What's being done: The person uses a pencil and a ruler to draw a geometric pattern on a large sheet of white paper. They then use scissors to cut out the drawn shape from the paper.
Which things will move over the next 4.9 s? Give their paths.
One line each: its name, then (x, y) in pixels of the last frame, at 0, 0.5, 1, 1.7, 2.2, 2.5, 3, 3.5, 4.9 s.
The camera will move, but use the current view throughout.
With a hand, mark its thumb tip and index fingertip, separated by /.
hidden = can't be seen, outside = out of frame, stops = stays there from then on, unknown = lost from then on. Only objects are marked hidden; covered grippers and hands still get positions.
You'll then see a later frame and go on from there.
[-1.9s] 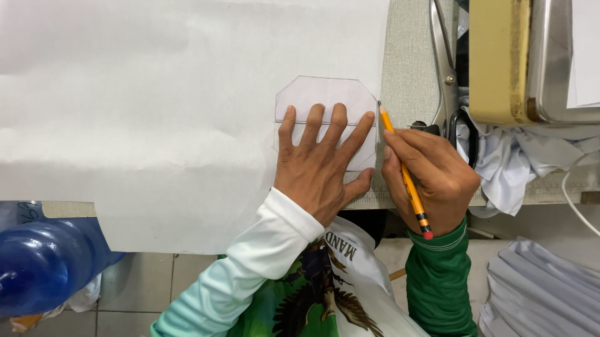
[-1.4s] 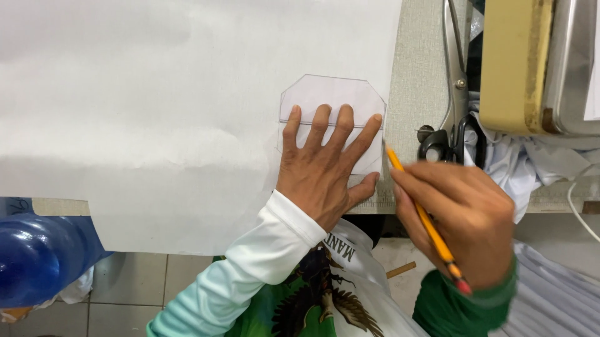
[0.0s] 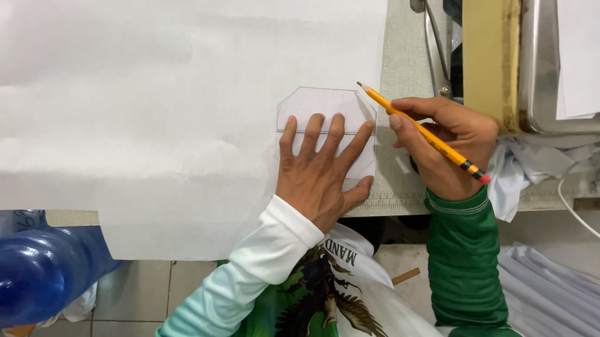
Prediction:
yellow pencil with red eraser: (424, 133) (499, 121) (447, 114) (436, 115) (436, 122) (442, 128) (463, 128) (354, 100) (341, 115)
pale paper template with clipped corners: (326, 110) (327, 113) (326, 112) (326, 112) (327, 112) (327, 111) (326, 111) (304, 100) (305, 122)
left hand: (369, 178)/(367, 123) (370, 181)/(367, 126) (368, 179)/(366, 126) (369, 178)/(367, 125) (369, 179)/(368, 125) (369, 179)/(367, 124) (368, 178)/(366, 124) (367, 178)/(357, 127) (308, 163)/(306, 151)
right hand: (393, 112)/(396, 102) (461, 116)/(483, 75) (425, 130)/(412, 102) (416, 133)/(402, 105) (415, 134)/(401, 109) (423, 140)/(402, 118) (447, 145)/(416, 117) (342, 108)/(334, 73) (333, 133)/(324, 108)

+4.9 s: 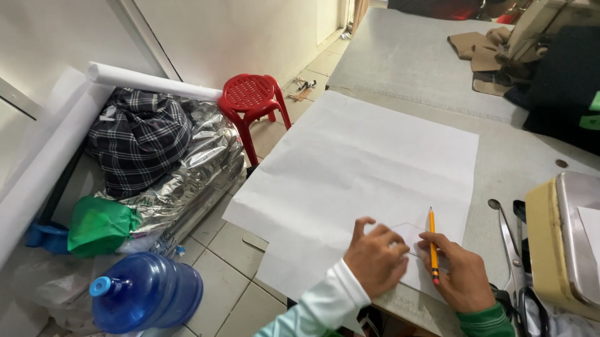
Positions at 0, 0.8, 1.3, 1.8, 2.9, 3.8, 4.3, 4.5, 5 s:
yellow pencil with red eraser: (433, 245) (416, 235) (404, 209) (399, 202) (397, 202) (402, 202) (399, 162) (422, 186) (423, 200)
pale paper template with clipped corners: (409, 239) (427, 245) (419, 241) (420, 237) (427, 238) stops
left hand: (408, 260)/(407, 254) (412, 258)/(424, 237) (405, 235)/(413, 223) (398, 232)/(407, 219) (397, 235)/(402, 223) (407, 236)/(405, 218) (397, 141)/(406, 159) (443, 189)/(437, 194) (443, 212)/(435, 212)
right hand: (425, 256)/(422, 238) (425, 249)/(437, 231) (429, 254)/(422, 240) (428, 257)/(409, 244) (387, 262)/(409, 235) (379, 271)/(409, 232) (377, 274)/(413, 234) stops

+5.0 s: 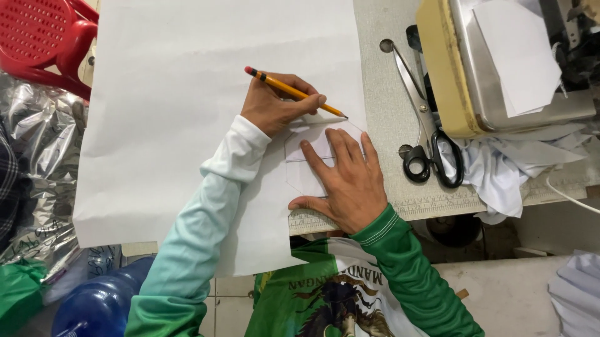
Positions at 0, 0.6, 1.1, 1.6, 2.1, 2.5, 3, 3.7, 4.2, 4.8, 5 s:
yellow pencil with red eraser: (296, 94) (296, 96) (279, 99) (252, 104) (239, 107) (239, 114) (248, 138) (254, 146) (248, 152) (241, 169) (239, 172)
left hand: (324, 98)/(317, 101) (324, 101)/(315, 105) (309, 104)/(302, 109) (283, 109)/(278, 114) (270, 110)/(265, 115) (270, 106)/(266, 111) (278, 132)/(276, 130) (280, 138)/(279, 141) (272, 141)/(274, 143) (264, 157)/(263, 160) (262, 159)/(262, 162)

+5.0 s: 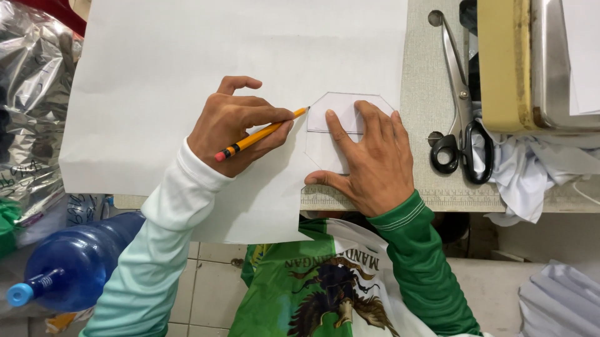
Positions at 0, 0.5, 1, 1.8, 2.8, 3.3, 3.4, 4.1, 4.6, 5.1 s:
yellow pencil with red eraser: (262, 133) (265, 137) (285, 157) (302, 121) (281, 165) (287, 162) (288, 163) (295, 184) (262, 183) (258, 140)
pale paper template with clipped corners: (350, 113) (348, 113) (349, 113) (348, 114) (349, 114) (348, 113) (348, 112) (349, 112) (349, 112) (414, 112)
left hand: (291, 122)/(289, 125) (292, 123)/(290, 123) (297, 127)/(295, 130) (309, 102)/(309, 95) (290, 137)/(294, 126) (297, 137)/(302, 129) (296, 136)/(301, 127) (299, 153)/(304, 155) (277, 151)/(278, 137) (277, 133)/(269, 108)
right hand: (305, 181)/(330, 112) (306, 182)/(331, 112) (306, 182)/(330, 114) (306, 186)/(328, 112) (305, 188)/(318, 120) (304, 190)/(316, 118) (304, 190)/(316, 118) (310, 179)/(317, 119) (303, 192)/(318, 118) (352, 182)/(383, 115)

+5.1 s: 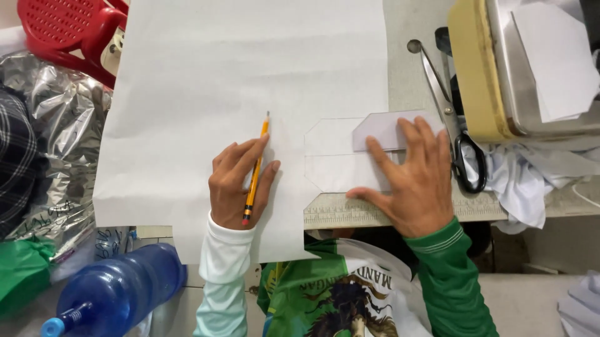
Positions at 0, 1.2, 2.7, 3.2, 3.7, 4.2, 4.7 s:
yellow pencil with red eraser: (257, 168) (382, 233) outside (585, 185) outside stops
pale paper template with clipped corners: (397, 131) (415, 136) (415, 136) (415, 136) (415, 136) (395, 148) (380, 155)
left hand: (275, 160)/(265, 140) (473, 278)/(461, 267) (292, 183)/(265, 151) (294, 189)/(272, 153) (316, 174)/(309, 150) (314, 166)/(317, 137) (312, 165)/(315, 137)
right hand: (349, 199)/(371, 136) (396, 261)/(374, 234) outside (588, 195)/(597, 185) (533, 210)/(537, 200) (411, 139)/(395, 121) (354, 193)/(367, 165)

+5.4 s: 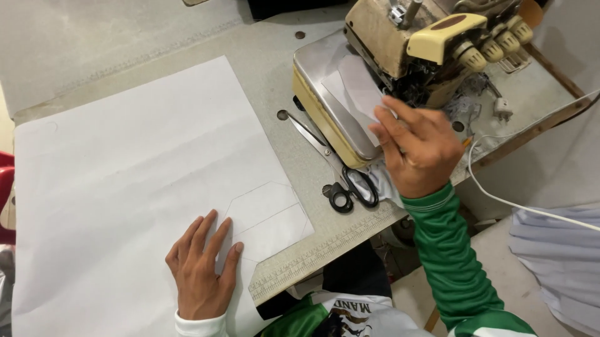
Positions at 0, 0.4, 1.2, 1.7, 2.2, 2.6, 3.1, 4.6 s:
pale paper template with clipped corners: (364, 92) (354, 101) stops
black-handled tailor scissors: (327, 153) (327, 153) (331, 165) (364, 247) (360, 257) (357, 263) (353, 275) (341, 269)
left hand: (237, 244)/(230, 221) (238, 247)/(230, 225) (239, 241)/(226, 219) (238, 239)/(203, 210) (247, 232)/(222, 206) (250, 235)/(224, 208) (247, 241)/(223, 214) (280, 212)/(267, 178)
right hand: (371, 124)/(381, 109) (357, 194)/(359, 182) (343, 204)/(344, 162) (395, 303)/(377, 242) unknown

